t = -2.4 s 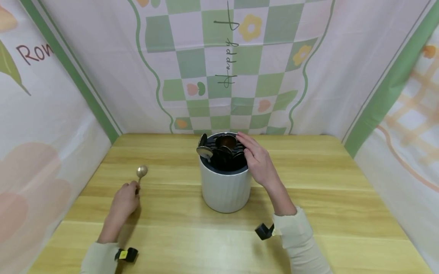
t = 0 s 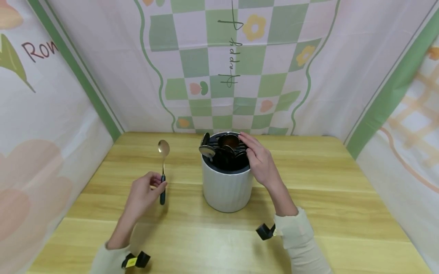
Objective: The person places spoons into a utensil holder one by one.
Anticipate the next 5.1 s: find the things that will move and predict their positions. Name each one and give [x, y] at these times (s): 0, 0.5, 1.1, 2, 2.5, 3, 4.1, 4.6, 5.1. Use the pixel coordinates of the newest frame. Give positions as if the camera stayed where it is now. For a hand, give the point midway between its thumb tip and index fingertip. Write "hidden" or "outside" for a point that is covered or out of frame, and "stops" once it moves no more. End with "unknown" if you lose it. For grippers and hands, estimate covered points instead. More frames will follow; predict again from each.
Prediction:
gold spoon with dark green handle: [163, 170] [170, 167] [175, 163] [189, 154] [198, 146] [207, 138] [216, 146] [222, 153] [223, 155]
left hand: [174, 182] [180, 180] [186, 177] [202, 169] [211, 160] [220, 152] [227, 155] [223, 154] [211, 148]

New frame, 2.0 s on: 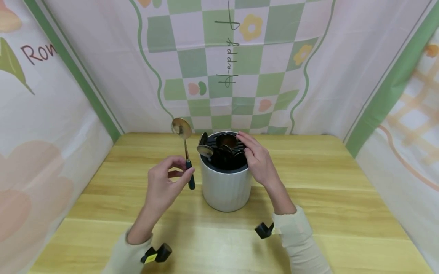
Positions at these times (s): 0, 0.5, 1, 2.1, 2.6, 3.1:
gold spoon with dark green handle: [187, 154] [196, 146] [204, 138] [213, 145] [219, 153] [221, 154]
left hand: [200, 168] [208, 160] [217, 152] [225, 155] [221, 153] [209, 148]

